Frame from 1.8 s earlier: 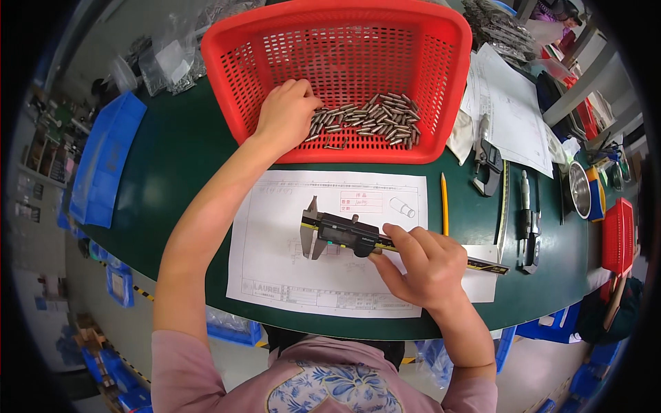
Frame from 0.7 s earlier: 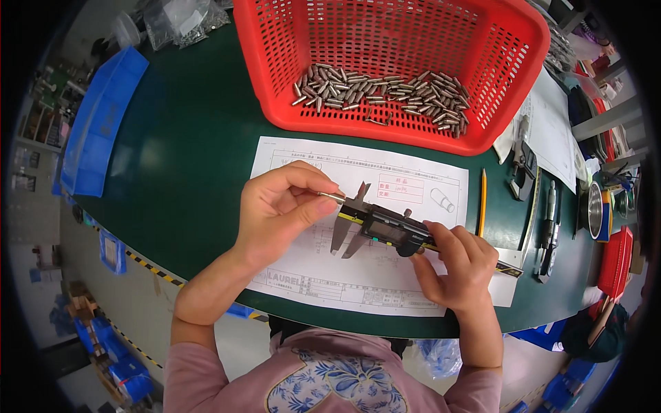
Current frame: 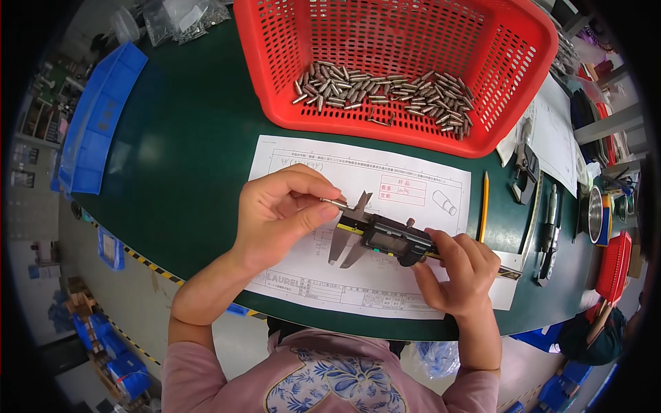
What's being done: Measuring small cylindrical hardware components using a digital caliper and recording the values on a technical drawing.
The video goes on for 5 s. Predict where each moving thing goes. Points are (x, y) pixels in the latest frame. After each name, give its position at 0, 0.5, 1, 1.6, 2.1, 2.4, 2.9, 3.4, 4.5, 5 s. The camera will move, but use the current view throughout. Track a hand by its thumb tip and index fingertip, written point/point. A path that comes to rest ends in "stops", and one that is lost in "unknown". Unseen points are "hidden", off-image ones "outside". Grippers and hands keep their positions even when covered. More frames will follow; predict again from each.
digital caliper: (398, 241) (399, 247) (395, 251) (394, 247) (405, 240) (402, 242) (398, 246) (395, 249) (398, 260) (357, 303)
small metal pin: (334, 203) (337, 216) (340, 224) (336, 219) (329, 196) (331, 200) (334, 210) (340, 218) (340, 212) (371, 262)
left hand: (331, 213)/(334, 194) (331, 226)/(333, 206) (334, 234)/(335, 215) (330, 229)/(332, 212) (325, 205)/(330, 184) (326, 209)/(325, 189) (327, 220)/(332, 204) (332, 227)/(335, 209) (321, 206)/(339, 197) (357, 257)/(371, 247)
right hand: (419, 259)/(434, 231) (419, 261)/(434, 235) (417, 265)/(438, 241) (416, 265)/(436, 238) (427, 260)/(442, 229) (419, 260)/(438, 229) (418, 261)/(435, 233) (417, 263)/(437, 240) (424, 268)/(437, 236) (387, 299)/(386, 261)

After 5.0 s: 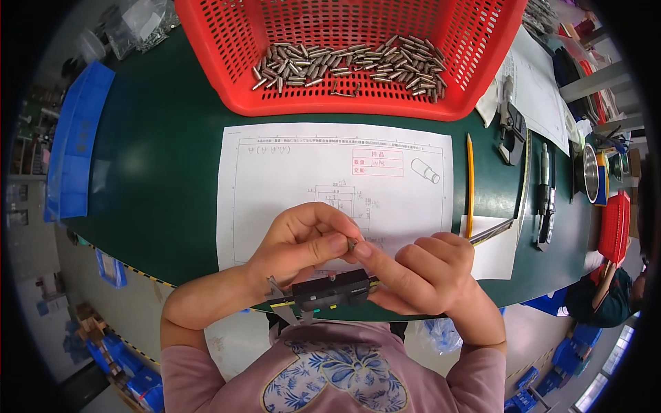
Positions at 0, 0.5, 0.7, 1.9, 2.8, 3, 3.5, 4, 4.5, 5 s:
digital caliper: (341, 289) (339, 290) (353, 274) (377, 226) (375, 227) (377, 227) (375, 227) (374, 228) (375, 225) (383, 226)
small metal pin: (350, 244) (353, 240) (321, 207) (304, 198) (303, 200) (306, 197) (304, 198) (308, 201) (302, 187) (299, 189)
left hand: (334, 240)/(348, 229) (332, 235)/(348, 226) (303, 205)/(321, 189) (294, 208)/(297, 187) (296, 210)/(296, 190) (295, 208)/(297, 188) (296, 210)/(298, 189) (300, 212)/(301, 193) (291, 193)/(301, 174) (285, 192)/(297, 176)
right hand: (373, 282)/(366, 242) (377, 277)/(363, 245) (388, 277)/(386, 227) (405, 247)/(414, 200) (404, 244)/(414, 204) (404, 245)/(417, 206) (404, 245)/(419, 207) (403, 242)/(421, 216) (406, 244)/(419, 210) (409, 243)/(419, 205)

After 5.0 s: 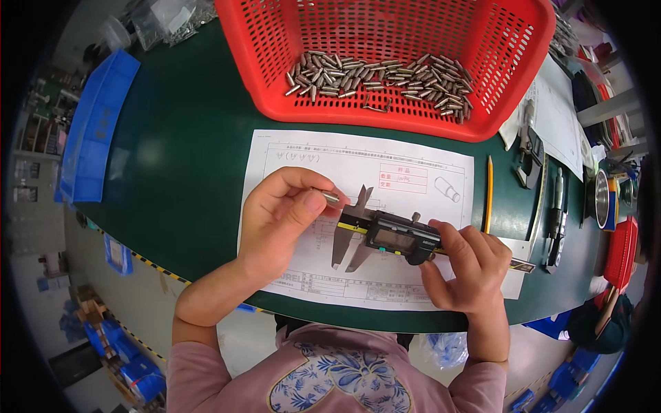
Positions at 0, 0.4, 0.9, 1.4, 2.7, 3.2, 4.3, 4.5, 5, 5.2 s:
digital caliper: (404, 239) (402, 237) (399, 249) (395, 248) (367, 202) (312, 148) (314, 168) stops
small metal pin: (329, 197) (327, 201) (324, 217) (323, 217) hidden hidden hidden hidden hidden hidden
yellow pencil: (490, 195) (490, 195) (490, 195) (490, 195) (490, 195) (489, 210) (395, 239) stops
left hand: (316, 198)/(327, 184) (323, 213)/(330, 190) (328, 232)/(334, 212) (325, 230)/(331, 212) (336, 151)/(358, 179) (279, 123)/(290, 145) (295, 135)/(311, 164) stops
right hand: (426, 257)/(440, 221) (425, 257)/(439, 219) (419, 262)/(437, 226) (419, 260)/(437, 230) (414, 252)/(440, 241) (499, 204)/(494, 196) (373, 221)/(387, 226) (370, 222)/(388, 231) (366, 224)/(383, 228) (366, 227)/(382, 229)

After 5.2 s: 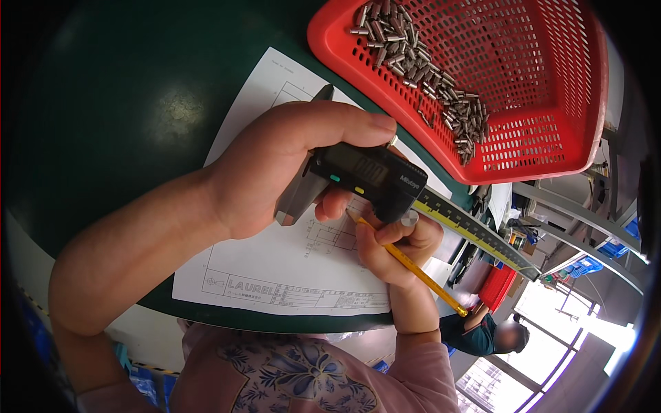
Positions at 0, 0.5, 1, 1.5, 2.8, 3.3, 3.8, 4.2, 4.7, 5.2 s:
digital caliper: (393, 182) (392, 182) (392, 184) (391, 183) (356, 126) (338, 117) (336, 117) (402, 257) (494, 207) (461, 218)
yellow pencil: (410, 264) (412, 264) (412, 266) (415, 267) (457, 265) stops
left hand: (390, 116)/(384, 170) (391, 114)/(385, 172) (381, 119)/(388, 170) (387, 117)/(381, 171) (339, 62)/(337, 109) (318, 51)/(332, 102) (318, 51)/(334, 100) (418, 215)/(410, 240) (413, 67)/(419, 66) (387, 105)/(388, 86)
right hand: (354, 232)/(376, 241) (358, 228)/(379, 243) (353, 233)/(378, 245) (357, 230)/(380, 246) (496, 285)/(514, 283) (322, 306)/(311, 302) (356, 306)/(351, 305) (399, 277)/(439, 246) (483, 230)/(487, 232) (446, 237)/(466, 240)

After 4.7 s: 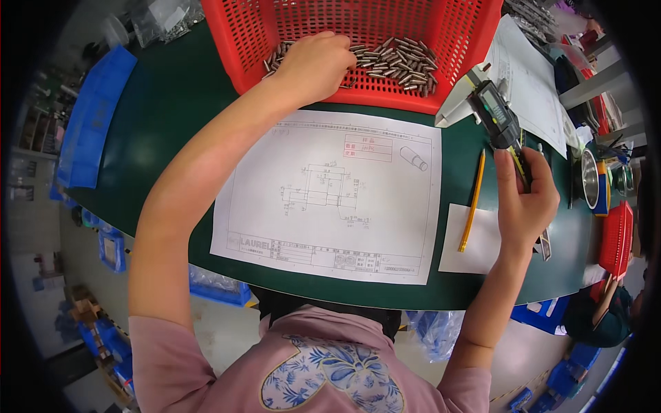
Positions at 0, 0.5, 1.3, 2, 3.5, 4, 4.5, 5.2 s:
digital caliper: (497, 120) (462, 152) (451, 170) (458, 172) (408, 178) (437, 158) (432, 160) (405, 172)
small metal pin: hidden (281, 112) (282, 121) (323, 169) (328, 197) (353, 175) (353, 173) (331, 191)
left hand: (340, 67)/(347, 62) (277, 107)/(280, 97) (270, 122)/(272, 112) (314, 179)/(313, 157) (324, 212)/(324, 180) (285, 159)/(290, 132) (284, 151)/(280, 141) (309, 189)/(310, 161)
right hand: (498, 151)/(517, 155) (451, 179)/(493, 176) (435, 198)/(483, 190) (431, 202)/(479, 168) (417, 208)/(436, 182) (434, 192)/(459, 171) (430, 192)/(455, 169) (415, 203)/(436, 179)

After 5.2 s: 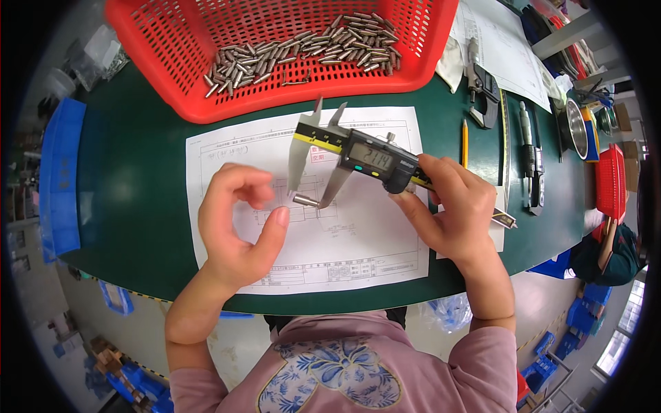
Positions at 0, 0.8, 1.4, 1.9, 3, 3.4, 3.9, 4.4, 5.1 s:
digital caliper: (382, 163) (393, 164) (392, 164) (391, 165) (380, 169) (381, 166) (386, 164) (398, 162) (396, 166)
small metal pin: (306, 201) (311, 204) (307, 207) (307, 210) (303, 212) (303, 206) (308, 205) (312, 214) (310, 215)
left hand: (281, 208)/(273, 179) (303, 214)/(295, 194) (300, 216)/(291, 198) (298, 222)/(291, 197) (300, 227)/(290, 199) (294, 217)/(287, 190) (304, 220)/(295, 196) (305, 226)/(297, 207) (304, 226)/(295, 209)
right hand: (400, 194)/(419, 165) (410, 193)/(413, 147) (404, 195)/(422, 160) (404, 196)/(425, 166) (400, 197)/(419, 171) (399, 197)/(416, 166) (402, 195)/(420, 164) (409, 195)/(428, 162) (408, 196)/(427, 163)

